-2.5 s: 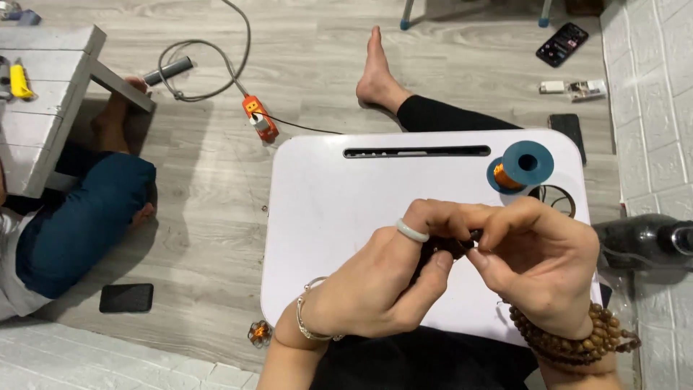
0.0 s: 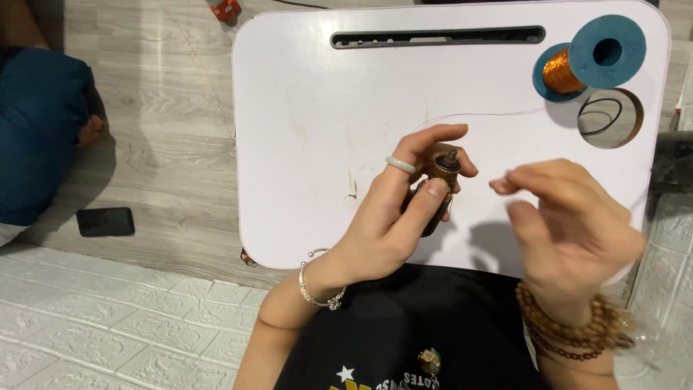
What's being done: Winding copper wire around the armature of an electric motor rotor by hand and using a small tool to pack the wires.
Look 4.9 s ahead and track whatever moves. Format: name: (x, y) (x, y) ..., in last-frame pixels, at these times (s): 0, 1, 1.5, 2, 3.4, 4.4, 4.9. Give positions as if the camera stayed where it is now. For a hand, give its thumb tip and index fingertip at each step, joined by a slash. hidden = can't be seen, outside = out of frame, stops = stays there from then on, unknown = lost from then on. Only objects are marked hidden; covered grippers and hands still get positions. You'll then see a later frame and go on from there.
electric motor rotor: (435, 191) (440, 192) (445, 196) (444, 200) (442, 208) stops
thin copper wire strand: (460, 115) (428, 108) (428, 106) (423, 102) (428, 99) (435, 100) (434, 99)
left hand: (442, 187)/(462, 128) (452, 198)/(469, 133) (454, 204)/(477, 142) (452, 215)/(477, 146) (464, 218)/(478, 167) (462, 219)/(470, 172) (465, 220)/(469, 178)
right hand: (508, 205)/(515, 178) (466, 204)/(482, 186) (465, 208)/(480, 196) (470, 205)/(483, 197) (470, 217)/(487, 205) stops

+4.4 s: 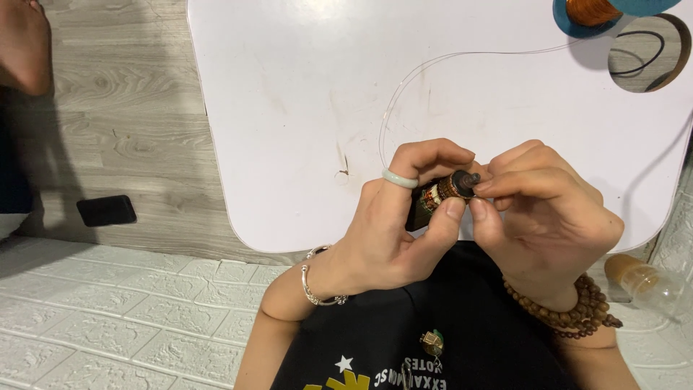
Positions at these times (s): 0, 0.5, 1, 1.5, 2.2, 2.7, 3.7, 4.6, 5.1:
thin copper wire strand: (420, 66) (419, 65) (416, 65) (419, 65) (433, 80) (443, 76) (447, 73) (440, 74) (438, 75)
left hand: (456, 205)/(462, 151) (459, 207)/(462, 158) (451, 208)/(459, 164) (456, 209)/(469, 168) (459, 201)/(472, 164) (447, 186)/(460, 143) (452, 191)/(449, 159) (456, 194)/(454, 168) (456, 190)/(455, 168)
right hand: (471, 201)/(487, 188) (467, 204)/(486, 192) (466, 203)/(479, 191) (473, 214)/(488, 193) (475, 209)/(482, 180) (469, 213)/(459, 216) (449, 204)/(461, 158) (460, 206)/(466, 175) (461, 205)/(469, 175)

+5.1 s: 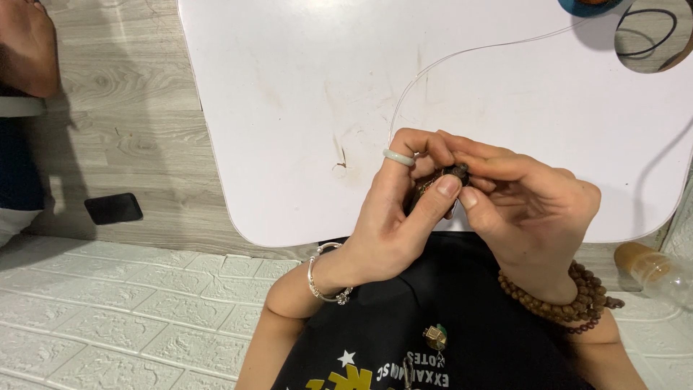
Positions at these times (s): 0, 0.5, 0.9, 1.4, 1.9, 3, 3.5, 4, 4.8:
electric motor rotor: (435, 184) (436, 194) (429, 178) (387, 193) (359, 198) (352, 177) (358, 174) (389, 172) (414, 213)
black smartphone: hidden hidden outside outside (654, 196) outside outside (654, 181) hidden
thin copper wire strand: (433, 65) (446, 62) (520, 39) (494, 58) (421, 76) (431, 53) (438, 57) (423, 48) (425, 60)
left hand: (452, 184)/(451, 161) (452, 204)/(456, 170) (428, 181)/(419, 151) (388, 167)/(378, 139) (352, 165)/(346, 138) (353, 147)/(351, 120) (357, 147)/(356, 123) (407, 182)/(391, 149) (442, 226)/(421, 188)
right hand: (461, 199)/(468, 167) (463, 201)/(465, 168) (455, 185)/(448, 154) (443, 195)/(429, 139) (627, 232)/(618, 210) outside outside (630, 185)/(646, 193) (556, 231)/(551, 201)

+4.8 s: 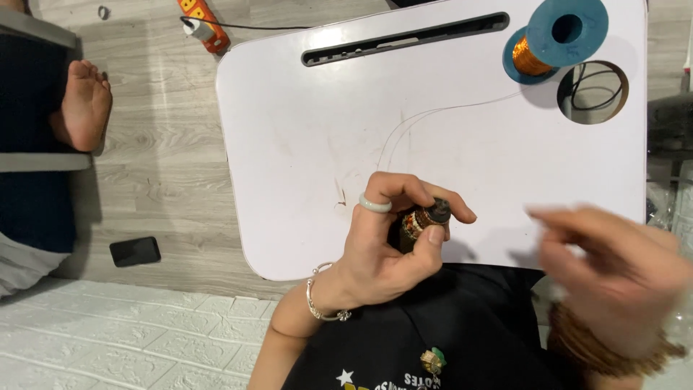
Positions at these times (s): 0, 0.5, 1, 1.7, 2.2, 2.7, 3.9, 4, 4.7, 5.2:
thin copper wire strand: (420, 113) (406, 115) (399, 114) (407, 121) (406, 125) (408, 124) (405, 125) (403, 125) (405, 114) (403, 116)
left hand: (441, 234)/(422, 202) (447, 236)/(436, 195) (449, 238)/(438, 200) (445, 240)/(446, 210) (444, 238)/(444, 208) (442, 242)/(443, 210) (441, 243)/(447, 209) (442, 244)/(445, 208) (433, 247)/(432, 209) (436, 248)/(432, 211)
right hand: (542, 245)/(533, 219) (455, 233)/(455, 198) (451, 233)/(453, 203) (452, 238)/(460, 213) (453, 235)/(460, 217) (465, 233)/(475, 217) (452, 244)/(462, 239) (451, 240)/(464, 236) (450, 234)/(458, 231) (450, 238)/(457, 232)

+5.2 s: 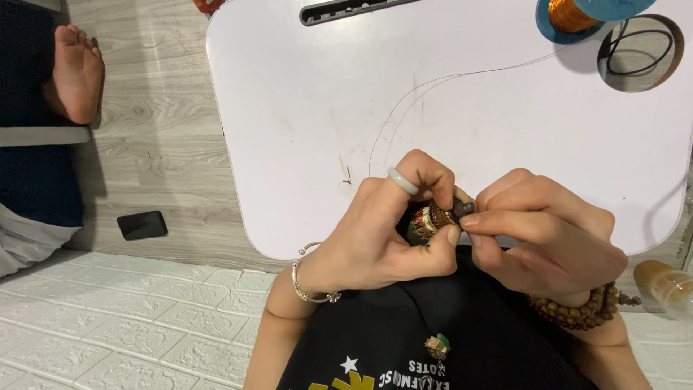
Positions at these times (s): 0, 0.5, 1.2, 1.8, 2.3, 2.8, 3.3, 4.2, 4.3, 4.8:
electric motor rotor: (427, 222) (427, 222) (431, 225) (435, 216) (440, 218) (436, 216) (431, 223) (432, 192) stops
thin copper wire strand: (415, 89) (413, 86) (414, 86) (405, 77) (407, 80) (413, 80) (420, 80) (443, 75) (441, 75) (442, 84)
left hand: (450, 243)/(446, 202) (454, 241)/(442, 208) (462, 247)/(447, 214) (473, 233)/(447, 201) (476, 234)/(451, 205) (472, 233)/(446, 202) (460, 240)/(442, 205) (446, 203)/(430, 163) (444, 199)/(427, 157) (434, 196)/(439, 148)
right hand: (464, 228)/(473, 223) (463, 233)/(472, 228) (463, 233)/(472, 236) (466, 224)/(475, 231) (469, 224)/(479, 229) (478, 224)/(484, 227) (478, 218)/(491, 215) (465, 219)/(487, 141) (444, 223)/(471, 133) (433, 220)/(437, 168)

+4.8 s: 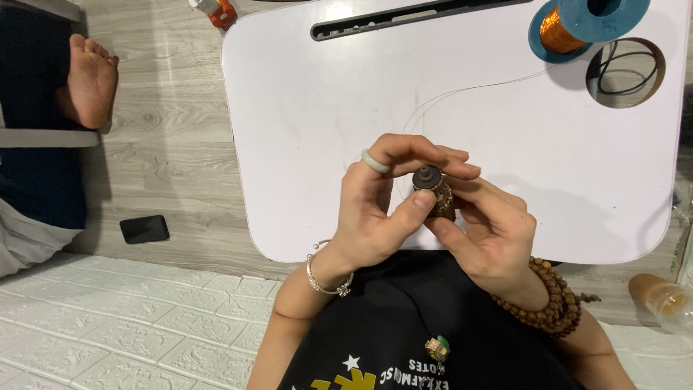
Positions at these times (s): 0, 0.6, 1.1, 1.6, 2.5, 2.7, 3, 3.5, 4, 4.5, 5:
electric motor rotor: (435, 195) (441, 197) (440, 196) (415, 190) (408, 181) (406, 181) (405, 179) (388, 176) (377, 174) (382, 190) (397, 175)
thin copper wire strand: (442, 95) (435, 98) (434, 98) (448, 92) (442, 102) (461, 115) (458, 111) (455, 133) (471, 140) (477, 137) (481, 142)
left hand: (432, 198)/(437, 154) (433, 207)/(454, 159) (435, 201)/(453, 160) (404, 189)/(421, 159) (393, 172)/(415, 143) (391, 169)/(413, 141) (389, 166)/(411, 141) (361, 158)/(388, 130) (340, 164)/(364, 132) (351, 163)/(386, 140) (383, 137)/(426, 117)
right hand: (431, 223)/(436, 174) (435, 224)/(441, 186) (429, 220)/(441, 177) (415, 222)/(444, 164) (444, 213)/(456, 208) (450, 212)/(451, 205) (448, 209)/(439, 199) (448, 215)/(443, 206) (422, 221)/(422, 208) (440, 194)/(442, 200) (449, 203)/(449, 198)

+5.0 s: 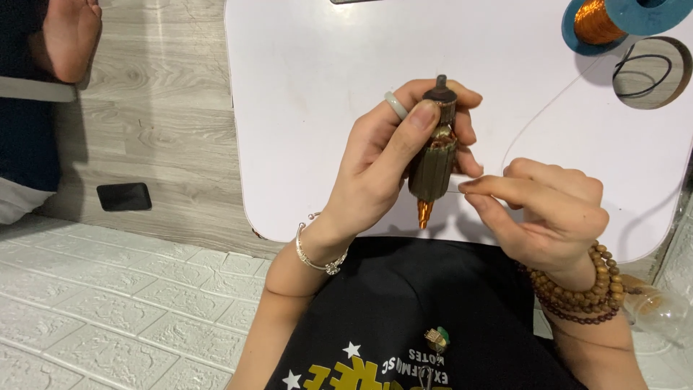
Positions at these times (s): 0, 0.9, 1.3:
electric motor rotor: (434, 157) (451, 138) (453, 139)
thin copper wire strand: (522, 130) (536, 114) (539, 108)
left hand: (427, 114)/(473, 98) (445, 108)/(487, 61) (418, 196)/(467, 73)
right hand: (470, 193)/(472, 187) (453, 168)/(455, 162) (461, 165)/(467, 160)

